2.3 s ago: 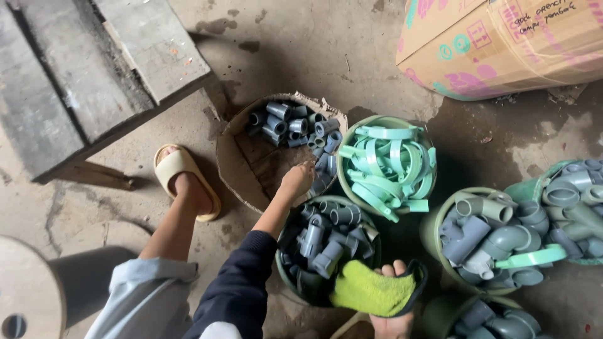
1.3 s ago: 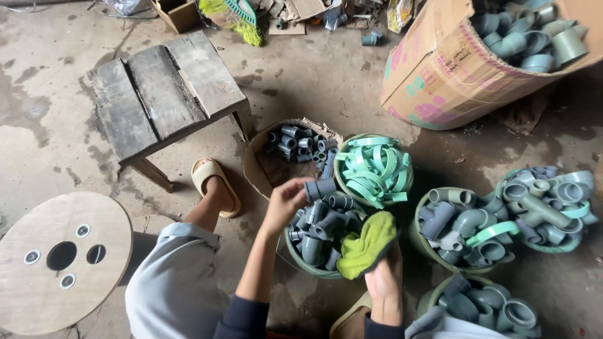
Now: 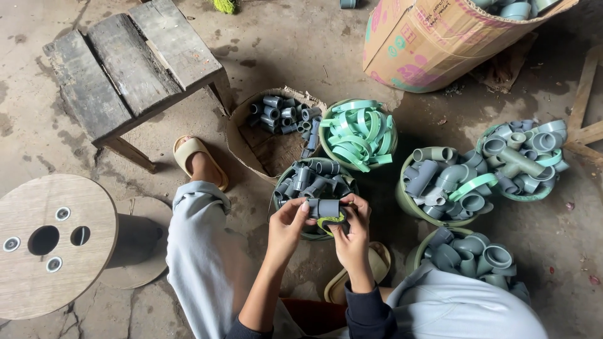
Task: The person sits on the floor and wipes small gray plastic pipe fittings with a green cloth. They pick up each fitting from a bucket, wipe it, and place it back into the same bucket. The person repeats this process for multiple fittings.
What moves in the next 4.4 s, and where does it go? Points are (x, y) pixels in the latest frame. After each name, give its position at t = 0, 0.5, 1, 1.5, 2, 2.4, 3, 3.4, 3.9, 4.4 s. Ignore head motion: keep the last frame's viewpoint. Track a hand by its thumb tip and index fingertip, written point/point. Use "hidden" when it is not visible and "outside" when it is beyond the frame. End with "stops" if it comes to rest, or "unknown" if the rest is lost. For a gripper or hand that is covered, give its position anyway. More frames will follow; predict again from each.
green cloth with dark edge: (331, 223) (352, 212) (352, 210) (340, 210) (311, 201) (318, 206) (328, 212) (325, 207) (330, 215) (332, 216)
gray plastic pipe fitting: (323, 208) (341, 209) (343, 208) (350, 195) (338, 200) (322, 208) (325, 213) (336, 209) (323, 215) (322, 220)
left hand: (307, 206)/(311, 199) (329, 220)/(332, 205) (331, 223)/(338, 206) (324, 207)/(342, 219) (317, 212)/(291, 190) (307, 206)/(310, 207) (309, 206)/(309, 216) (331, 220)/(316, 222) (310, 210)/(315, 220) (307, 211)/(312, 223)
right hand: (325, 217)/(334, 214) (353, 209)/(351, 203) (350, 208)/(342, 205) (352, 208)/(362, 202) (340, 210)/(347, 206) (331, 214)/(329, 216) (333, 216)/(332, 221) (342, 213)/(344, 216) (329, 219)/(328, 225) (328, 224)/(327, 230)

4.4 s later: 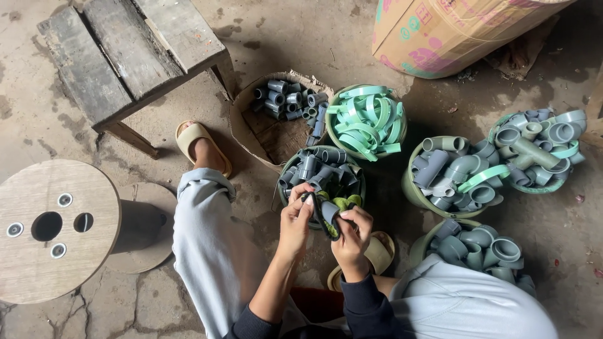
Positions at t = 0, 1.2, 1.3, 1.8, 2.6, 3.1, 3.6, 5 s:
green cloth with dark edge: (339, 207) (337, 204) (333, 204) (337, 201) (326, 198) (324, 202) (324, 202) (343, 210)
gray plastic pipe fitting: (329, 211) (328, 211) (329, 202) (323, 209) (331, 202) (343, 196) (336, 202) hidden
left hand: (313, 201)/(318, 213) (316, 202)/(324, 207) (318, 203)/(320, 195) (311, 197)/(318, 208) (319, 204)/(318, 197) (320, 203)/(316, 204) (332, 213)/(325, 189) (354, 217)/(344, 207)
right hand: (335, 216)/(333, 221) (340, 214)/(335, 222) (344, 209)/(344, 219) (331, 213)/(330, 219) (331, 211)/(339, 211) (354, 206)/(351, 198) (335, 209)/(343, 200) (349, 191)/(353, 196)

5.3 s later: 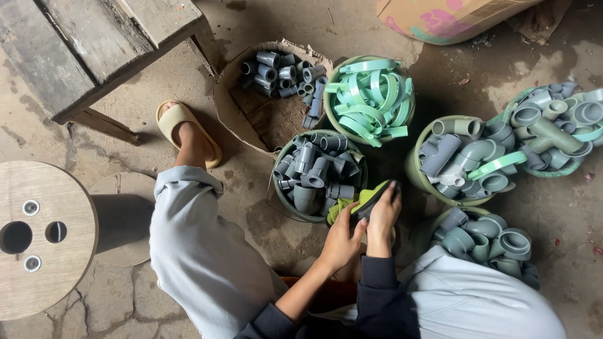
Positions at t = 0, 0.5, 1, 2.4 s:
green cloth with dark edge: (360, 203) (400, 225) (409, 221) (453, 227)
left hand: (364, 218)/(358, 199) (361, 235)/(356, 209) (286, 135)/(284, 146) (270, 112)/(267, 110)
right hand: (395, 183)/(392, 184) (459, 207)/(449, 210) (457, 217)/(460, 209) (519, 251)/(519, 239)

